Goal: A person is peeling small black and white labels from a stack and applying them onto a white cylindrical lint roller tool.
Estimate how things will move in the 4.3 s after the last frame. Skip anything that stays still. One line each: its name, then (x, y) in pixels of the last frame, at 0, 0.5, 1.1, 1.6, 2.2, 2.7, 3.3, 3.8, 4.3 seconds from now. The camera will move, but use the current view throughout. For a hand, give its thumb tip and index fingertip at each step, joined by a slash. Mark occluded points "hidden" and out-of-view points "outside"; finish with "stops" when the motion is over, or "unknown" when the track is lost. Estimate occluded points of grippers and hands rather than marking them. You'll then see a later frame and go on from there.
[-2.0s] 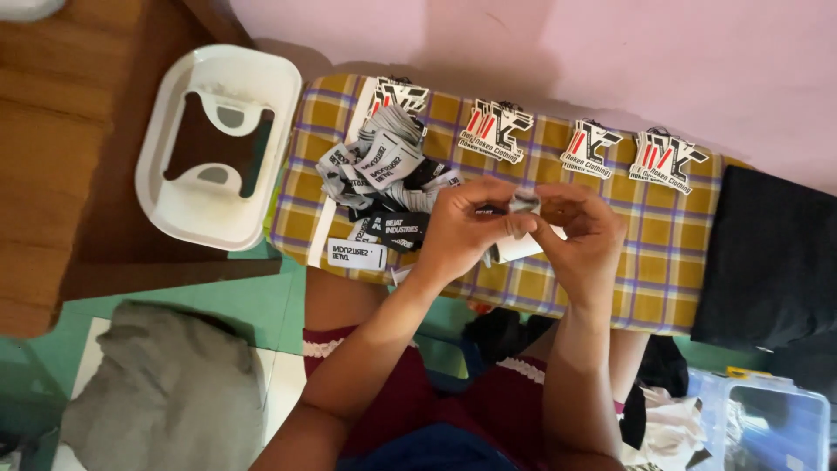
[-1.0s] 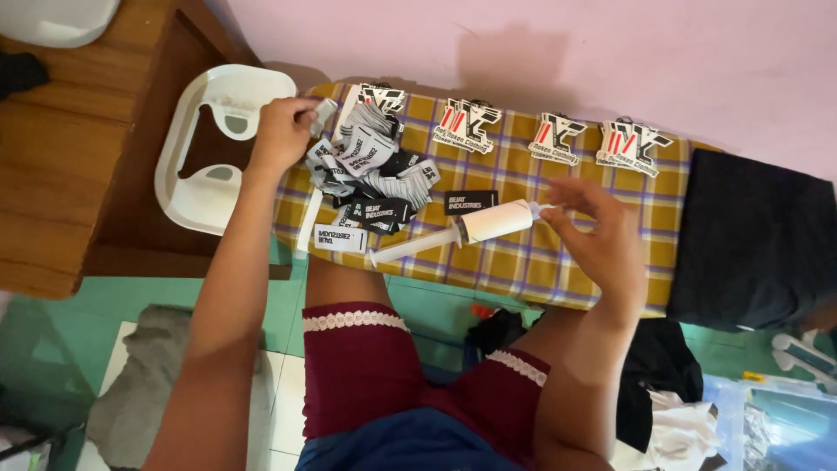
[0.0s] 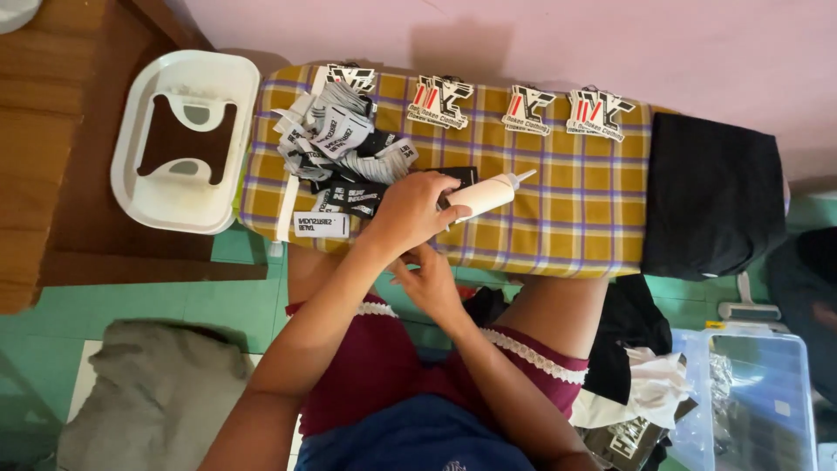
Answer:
white lint roller: (476, 199) (490, 210) (601, 212) (587, 217) (529, 206) (484, 204) (486, 207) (546, 194) (491, 212)
left hand: (467, 212)/(458, 188) (472, 233)/(467, 216) (464, 214)/(451, 182) (503, 246)/(499, 208) (479, 239)/(456, 195) (473, 242)/(464, 208) (472, 235)/(464, 213) stops
right hand: (392, 261)/(393, 252) (404, 266)/(408, 254) (513, 274)/(514, 278) (538, 299)/(528, 304) (521, 301)/(516, 279) (492, 280)/(507, 247) (506, 279)/(504, 250) (545, 273)/(550, 247) (515, 286)/(511, 264)

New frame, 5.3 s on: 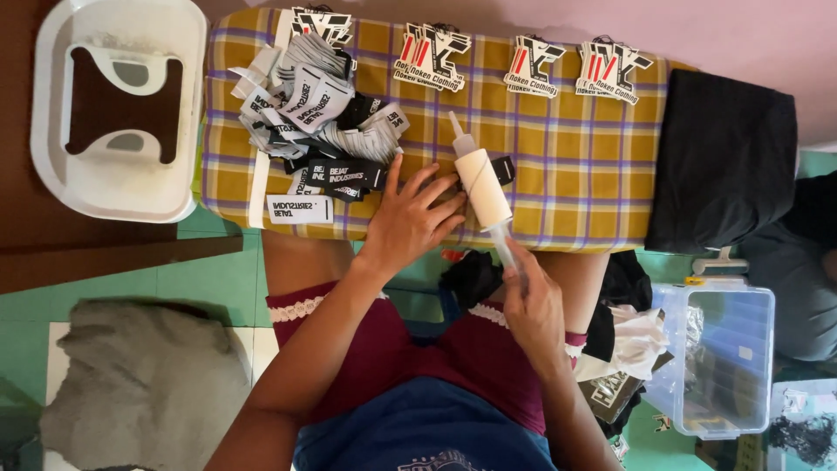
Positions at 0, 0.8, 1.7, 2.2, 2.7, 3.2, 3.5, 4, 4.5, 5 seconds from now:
white lint roller: (484, 192) (562, 167) (534, 183) (584, 171) (557, 177) (555, 177) (562, 180) (582, 184) (581, 185) (554, 182)
black printed label: (345, 175) (345, 175) (345, 175) (345, 175) (345, 175) (345, 186) (343, 169) (499, 177) (502, 176) (495, 176)
left hand: (465, 214)/(463, 198) (465, 213)/(464, 195) (465, 214)/(461, 195) (460, 218)/(453, 202) (368, 203)/(351, 180) (353, 181)/(351, 186) (345, 165)/(343, 171) (503, 181)/(493, 187) (511, 201)/(500, 188) (478, 209)/(475, 180)
right hand: (510, 268)/(506, 241) (561, 255)/(567, 226) (550, 261)/(551, 234) (572, 260)/(581, 231) (552, 260)/(559, 233) (552, 261)/(558, 232) (557, 261)/(564, 234) (573, 268)/(582, 239) (574, 267)/(581, 238) (557, 265)/(562, 234)

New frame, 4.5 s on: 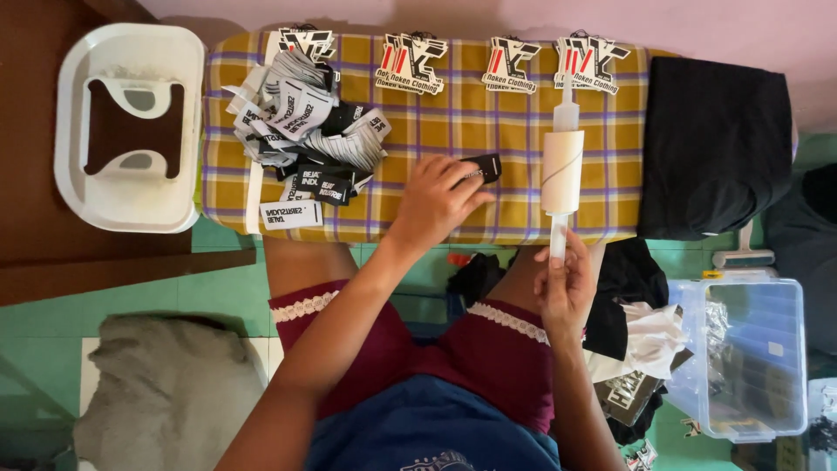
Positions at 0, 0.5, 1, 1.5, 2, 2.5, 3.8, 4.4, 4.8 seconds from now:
white lint roller: (561, 175) (533, 174) (490, 178) (538, 162) (485, 188) (539, 162) (548, 167) (545, 168) (540, 163)
black printed label: (476, 170) (469, 171) (457, 172) stops
left hand: (492, 195)/(481, 184) (462, 206)/(456, 177) (456, 208)/(450, 198) (453, 210)/(449, 199) (453, 206)/(446, 196) (451, 209)/(446, 196) (452, 198)/(445, 195) (429, 203)/(421, 207) (342, 203)/(320, 192)
right hand: (560, 257)/(565, 228) (542, 256)/(545, 225) (520, 252)/(516, 222) (553, 249)/(553, 215) (517, 261)/(511, 231) (551, 249)/(552, 220) (555, 251)/(559, 222) (552, 252)/(558, 225) (548, 247)/(554, 218)

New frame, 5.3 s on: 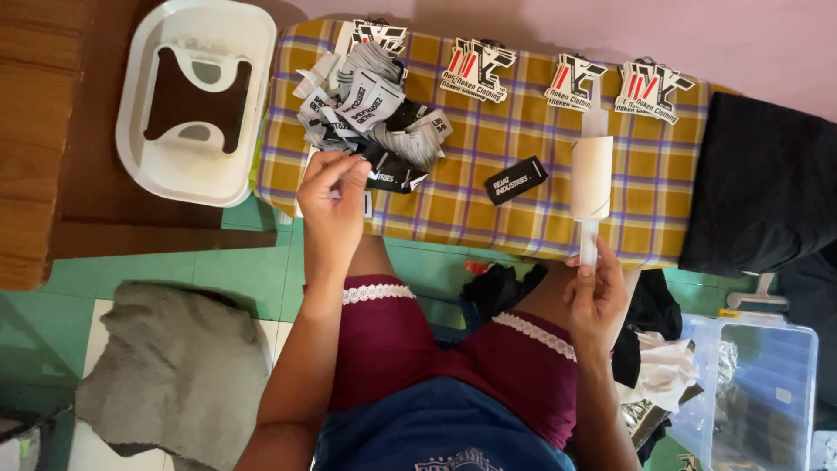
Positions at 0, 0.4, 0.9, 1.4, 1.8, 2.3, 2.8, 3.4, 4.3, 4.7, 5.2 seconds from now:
white lint roller: (591, 182) (606, 189) (622, 192) (626, 194) (664, 206) (664, 205) (657, 201) (641, 197) (637, 195) (613, 194) (530, 229)
black printed label: (515, 181) (515, 181) (515, 181) (523, 176) (520, 182) (527, 137) (519, 136) stops
black printed label: (371, 160) (452, 154) (511, 184) (507, 197) (503, 203) (512, 153) (511, 153) (510, 153) (529, 187) (526, 194) (528, 199)
left hand: (365, 163)/(369, 161) (439, 156)/(440, 153) (509, 176)/(514, 157) (522, 177)/(519, 165) (518, 182)/(521, 171) (524, 120)/(546, 123) (513, 125)/(537, 122) (480, 123)/(497, 113) (514, 194)/(515, 185) (508, 223)/(508, 209) (506, 233)/(505, 222)
right hand: (592, 266)/(600, 237) (602, 273)/(613, 245) (615, 276)/(625, 249) (619, 278)/(630, 251) (648, 290)/(660, 264) (645, 289)/(656, 263) (640, 283)/(649, 259) (629, 281)/(641, 254) (625, 279)/(636, 252) (607, 280)/(616, 251) (547, 308)/(547, 284)

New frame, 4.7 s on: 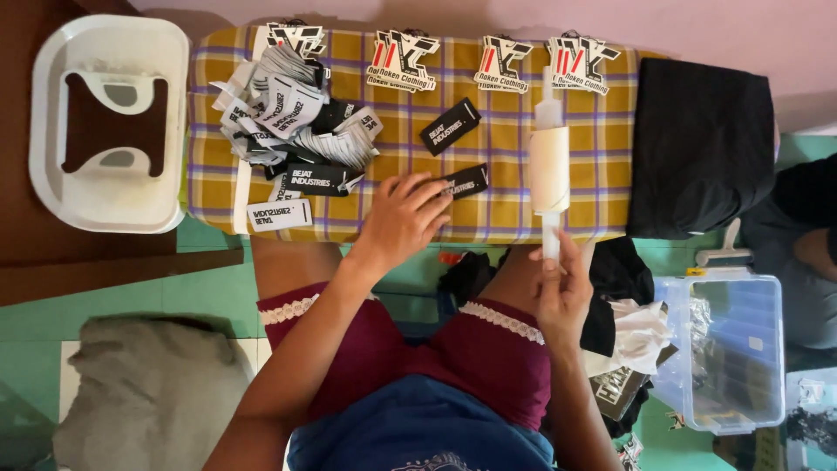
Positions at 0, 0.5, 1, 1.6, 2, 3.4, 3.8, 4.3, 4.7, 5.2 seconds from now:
white lint roller: (549, 173) (473, 218) (548, 195) (472, 208) (509, 193) (525, 174) (470, 178) (538, 164) (470, 208) (545, 189)
left hand: (451, 215)/(450, 200) (450, 225)/(447, 214) (448, 224)/(449, 212) (452, 220)/(447, 212) (452, 224)/(447, 215) (453, 226)/(447, 215) (451, 223)/(447, 217) stops
right hand: (554, 260)/(558, 230) (498, 295)/(495, 271) (554, 280)/(555, 250) (496, 278)/(497, 257) (528, 269)/(528, 242) (531, 257)/(539, 227) (485, 252)/(484, 225) (527, 247)/(539, 218) (491, 284)/(489, 255) (540, 261)/(549, 235)

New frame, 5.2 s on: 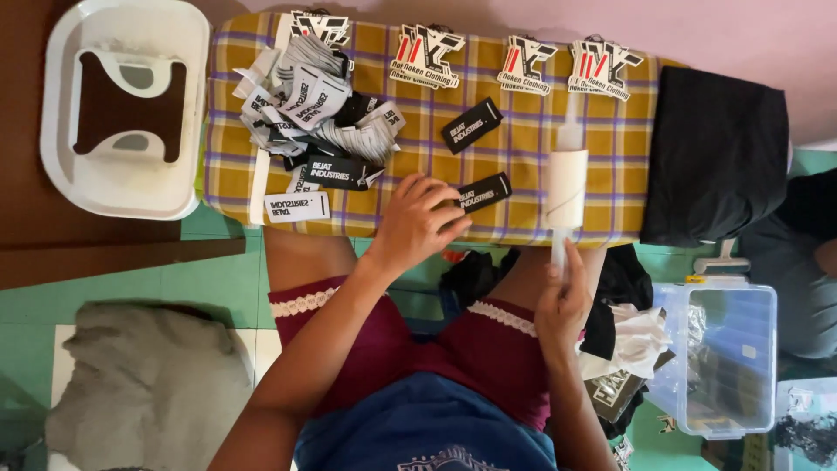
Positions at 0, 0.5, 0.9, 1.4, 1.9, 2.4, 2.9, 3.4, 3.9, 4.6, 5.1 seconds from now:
white lint roller: (565, 192) (577, 193) (581, 191) (580, 189) (578, 187) (526, 163) (515, 158) (525, 152) (579, 150) (517, 160) (567, 154)
black printed label: (483, 192) (493, 180) (489, 150) (484, 117) (484, 119) (481, 120) (477, 170) (484, 169) stops
left hand: (471, 216)/(460, 216) (487, 197)/(489, 169) (483, 166)/(479, 156) (485, 137)/(472, 127) (480, 138)/(487, 121) (470, 138)/(471, 120) (475, 194)/(471, 177) (475, 189)/(462, 190) (473, 190)/(467, 187) (464, 189)/(460, 189) (466, 191)/(462, 187)
right hand: (556, 265)/(567, 239) (562, 264)/(575, 239) (563, 264)/(577, 240) (563, 262)/(575, 238) (563, 259)/(575, 235) (524, 249)/(532, 218) (519, 242)/(526, 207) (527, 243)/(535, 206) (557, 249)/(575, 217) (527, 255)/(530, 220) (549, 256)/(564, 223)

